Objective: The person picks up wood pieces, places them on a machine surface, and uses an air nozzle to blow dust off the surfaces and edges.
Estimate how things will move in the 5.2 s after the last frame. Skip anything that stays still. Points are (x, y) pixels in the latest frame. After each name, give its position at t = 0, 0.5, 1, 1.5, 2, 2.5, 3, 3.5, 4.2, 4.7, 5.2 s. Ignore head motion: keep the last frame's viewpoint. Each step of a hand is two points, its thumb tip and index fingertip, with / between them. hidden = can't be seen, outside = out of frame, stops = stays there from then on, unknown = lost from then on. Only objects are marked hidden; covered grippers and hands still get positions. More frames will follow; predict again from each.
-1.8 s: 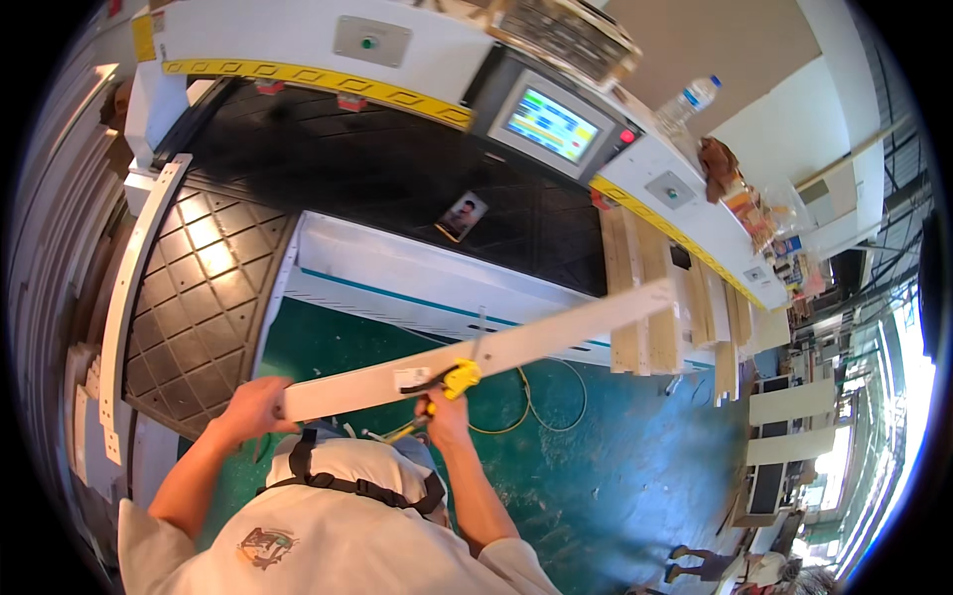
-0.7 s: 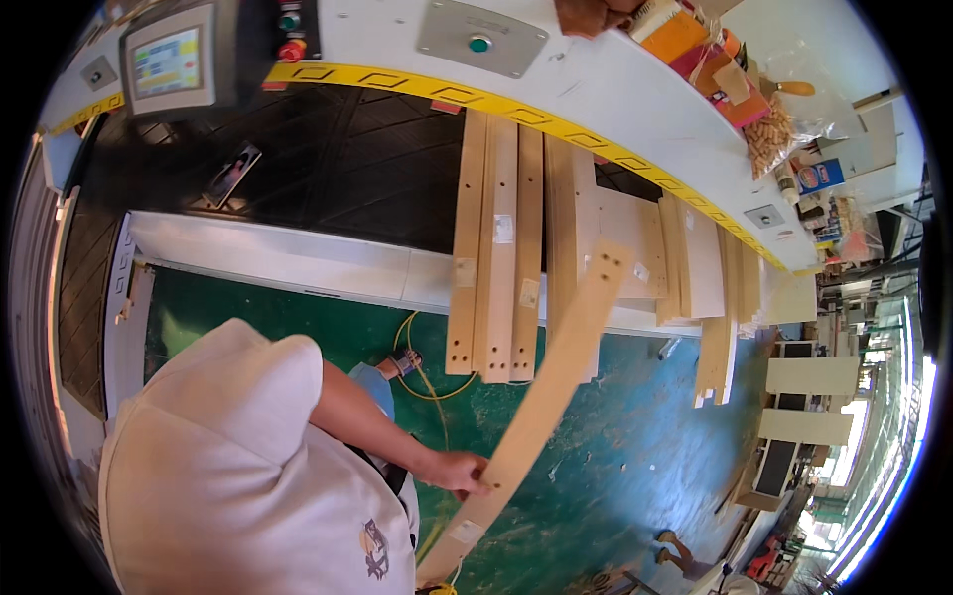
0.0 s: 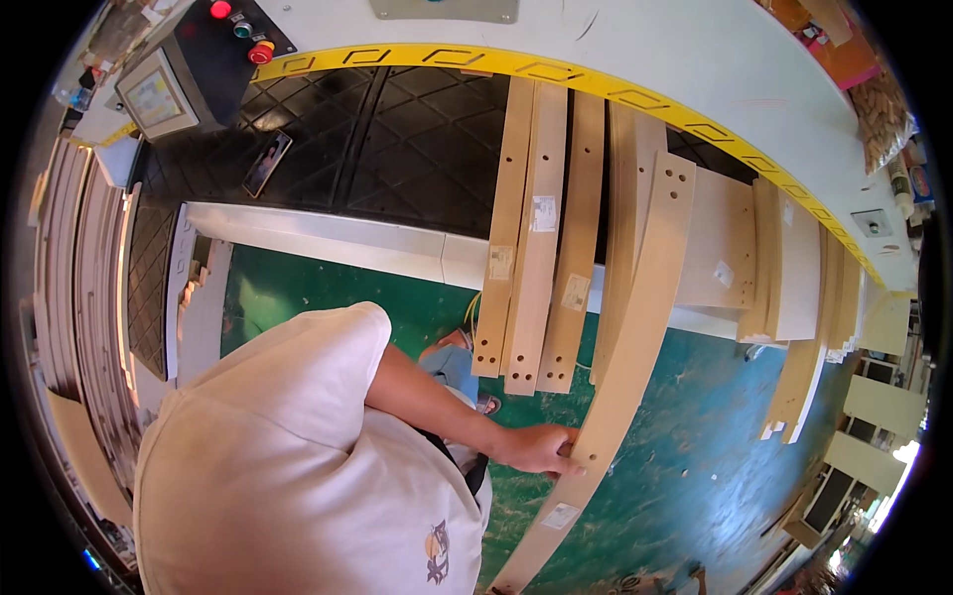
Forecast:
long drilled wooden slat with label: (625, 379) (622, 357) (611, 322) (595, 299) (579, 257) (579, 257) (579, 257) hidden hidden hidden hidden
yellow air blow gun with hose: (495, 591) outside (557, 586) (557, 549) (568, 431) (582, 386) (514, 448) (350, 417) (145, 325) (159, 190) (155, 219)
long drilled wooden slat with label: (129, 261) (129, 261) (129, 261) (129, 261) (129, 261) (129, 261) (129, 261) (129, 261) (144, 283) stops
left hand: (582, 474)/(591, 459) (591, 444)/(596, 433) (609, 343)/(605, 349) (566, 347)/(565, 351) (464, 362)/(460, 369) (380, 341)/(382, 339) (281, 386)/(285, 387) (164, 318)/(167, 317) (154, 327)/(142, 319) (157, 346)/(145, 337) (162, 364)/(151, 357)
right hand: (514, 560)/(517, 554) (518, 575)/(519, 567) (525, 568)/(523, 561) (519, 530)/(520, 530) (544, 427)/(537, 432) (555, 387)/(559, 383) (499, 443)/(503, 435) (301, 387)/(303, 378) (140, 319)/(150, 332) (153, 192)/(168, 190) (151, 218)/(164, 225)

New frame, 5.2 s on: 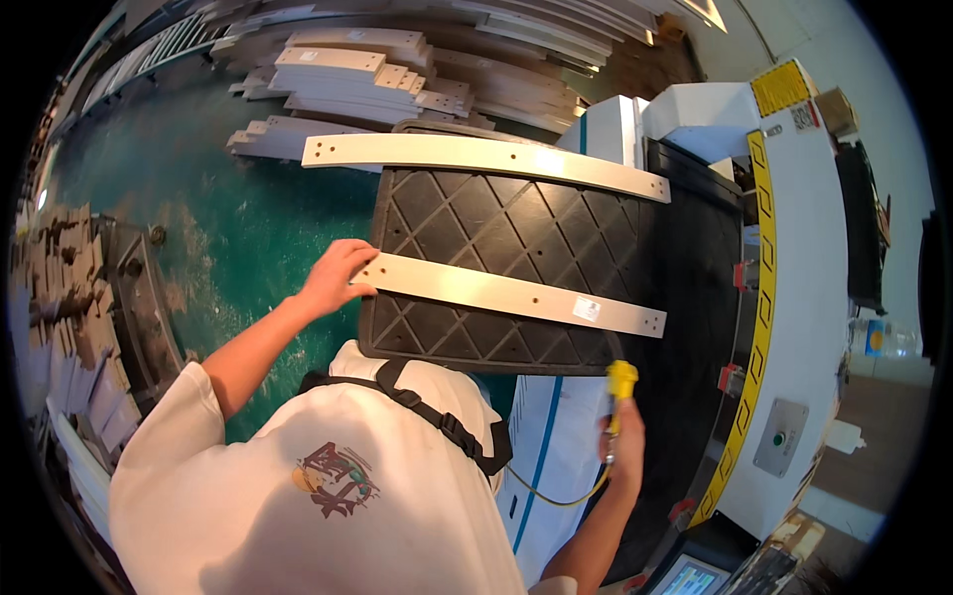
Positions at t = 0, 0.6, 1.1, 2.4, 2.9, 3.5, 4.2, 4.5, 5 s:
yellow air blow gun with hose: (621, 382) (443, 343) (436, 358) (507, 348) (411, 370) (426, 388) (660, 385) (669, 391) (657, 438)
long drilled wooden slat with label: (521, 297) (503, 295) (524, 297) (470, 294) (463, 293) (503, 314) (516, 321) (517, 321) (537, 323)
left hand: (370, 294)/(373, 251) (392, 303)/(390, 249) (389, 303)/(392, 260) (343, 265)/(354, 302) (349, 269)/(360, 302) (338, 319)/(352, 269) (355, 318)/(363, 278) (355, 316)/(364, 278) (367, 316)/(383, 278)
right hand: (627, 399)/(608, 401) (455, 367)/(455, 346) (452, 383)/(453, 359) (521, 371)/(515, 357) (428, 387)/(433, 359) (446, 412)/(436, 385) (667, 398)/(653, 399) (671, 404)/(663, 400) (651, 449)/(654, 444)

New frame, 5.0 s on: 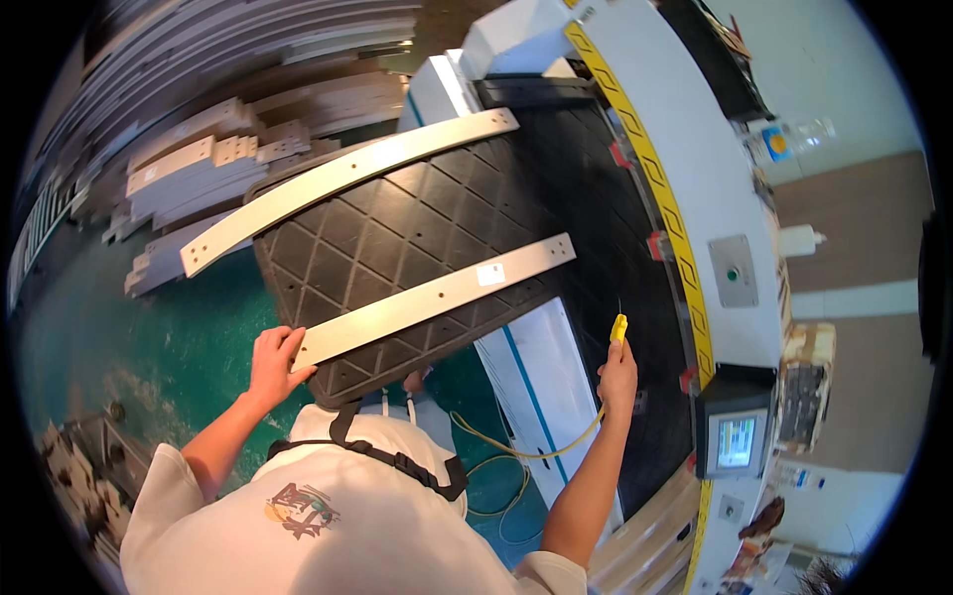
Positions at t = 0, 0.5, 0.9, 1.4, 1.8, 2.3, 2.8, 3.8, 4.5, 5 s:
yellow air blow gun with hose: (618, 330) (625, 285) (557, 375) (561, 409) (566, 381) (568, 356) (578, 357) (697, 319) (669, 325) (567, 429)
long drilled wooden slat with label: (441, 296) (432, 287) (482, 234) (516, 186) (520, 179) (519, 173) (514, 172) (519, 170) (518, 165) (527, 169)
left hand: (309, 372)/(301, 332) (306, 367)/(295, 329) (369, 313)/(361, 277) (421, 246)/(416, 214) (436, 228)/(432, 199) (433, 217)/(431, 196) (433, 215)/(427, 198) (431, 212)/(418, 207) (429, 210)/(415, 207) (450, 209)/(448, 193)
right hand: (617, 343)/(620, 337) (624, 302)/(616, 290) (549, 395)/(540, 386) (550, 422)/(544, 410) (555, 396)/(551, 382) (556, 374)/(552, 361) (565, 374)/(561, 361) (674, 318)/(677, 311) (641, 331)/(646, 321) (546, 454)/(543, 420)

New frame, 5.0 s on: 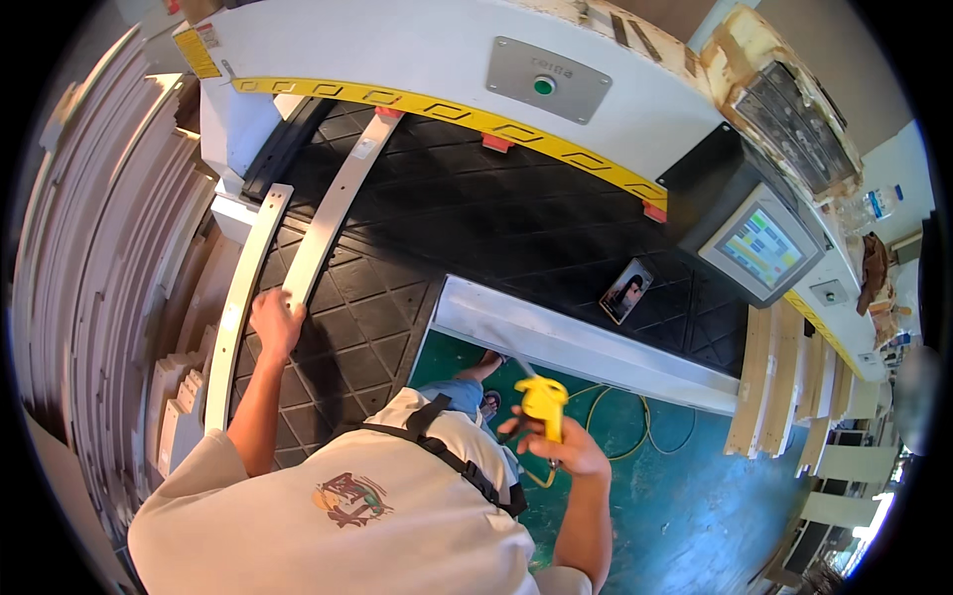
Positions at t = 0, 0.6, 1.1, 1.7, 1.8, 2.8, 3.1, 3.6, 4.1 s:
yellow air blow gun with hose: (543, 403) (655, 571) (674, 578) (695, 536) (683, 521) (570, 464) (547, 464) (529, 460) hidden
left hand: (303, 304)/(289, 297) outside unknown
right hand: (533, 449)/(514, 411) (629, 573)/(635, 556) (653, 580)/(648, 562) (667, 550)/(655, 536) (653, 557)/(633, 543) (549, 468)/(549, 474) (525, 471)/(529, 474) (515, 465)/(525, 470) unknown

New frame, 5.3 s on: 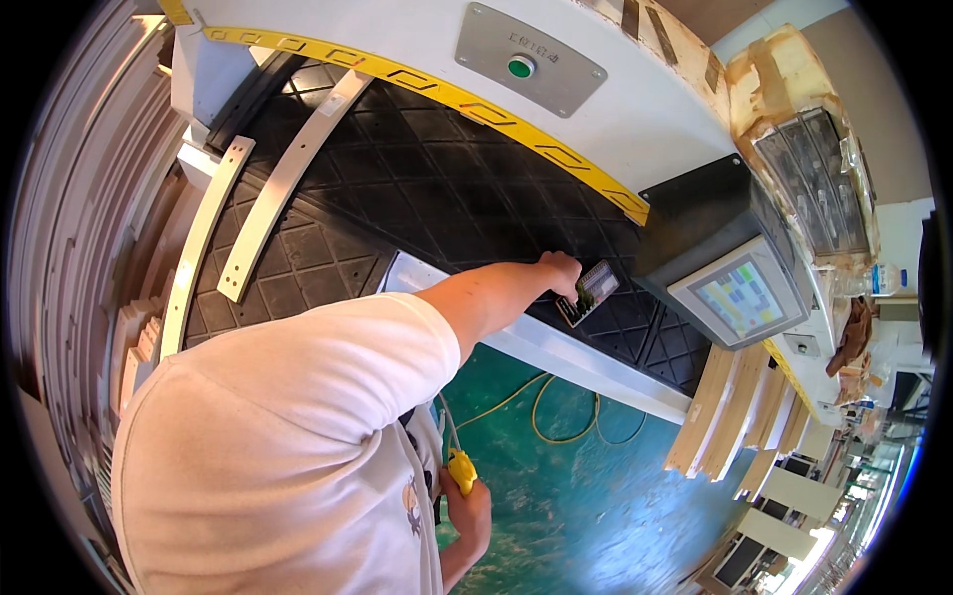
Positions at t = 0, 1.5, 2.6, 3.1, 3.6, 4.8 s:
yellow air blow gun with hose: (462, 472) (486, 536) (413, 339) (499, 252) (510, 244) (487, 219)
long drilled wooden slat with label: (283, 177) (283, 177) (365, 239) (363, 253) (368, 254) hidden
left hand: (574, 301)/(567, 283) (574, 273)/(562, 273) (353, 271)/(349, 231) (364, 286)/(362, 247) (362, 285)/(361, 247) unknown
right hand: (443, 472)/(449, 472) (470, 531)/(467, 531) (428, 360)/(415, 359) (493, 267)/(504, 269) (502, 253)/(503, 267) (475, 232)/(490, 241)

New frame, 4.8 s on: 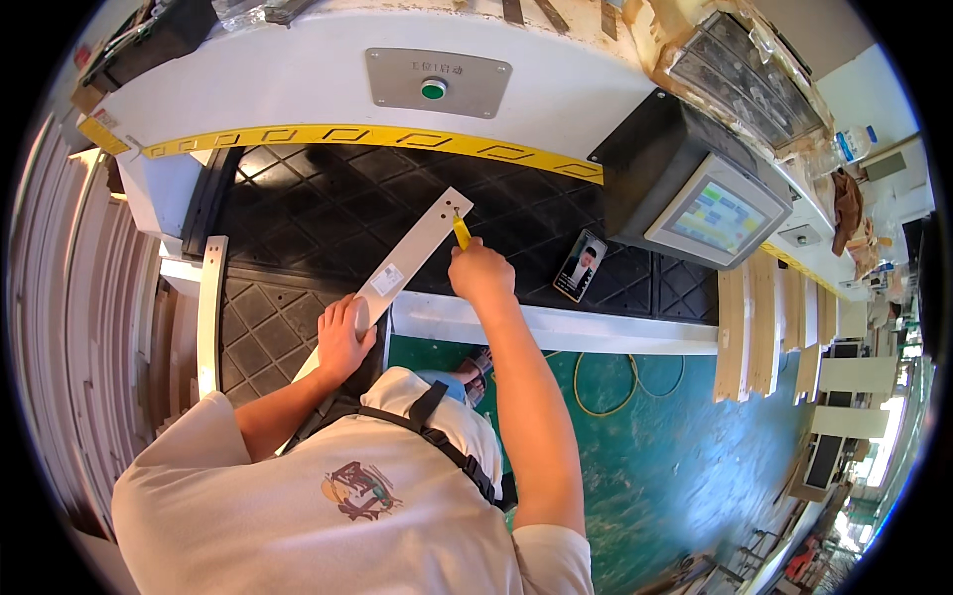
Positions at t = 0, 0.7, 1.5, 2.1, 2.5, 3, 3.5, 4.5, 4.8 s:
yellow air blow gun with hose: (462, 234) (498, 259) (583, 447) (525, 406) (472, 365) (449, 366) (451, 363) (449, 351) (464, 309)
long drilled wooden slat with label: hidden (374, 298) (324, 269) (269, 260) (278, 239) stops
right hand: (455, 250)/(472, 252) (492, 279)/(501, 284) (571, 469)/(576, 450) (519, 440)/(517, 413) (467, 413)/(464, 381) (446, 413)/(446, 380) (447, 408)/(449, 376) (446, 399)/(445, 369) (447, 371)/(447, 333)

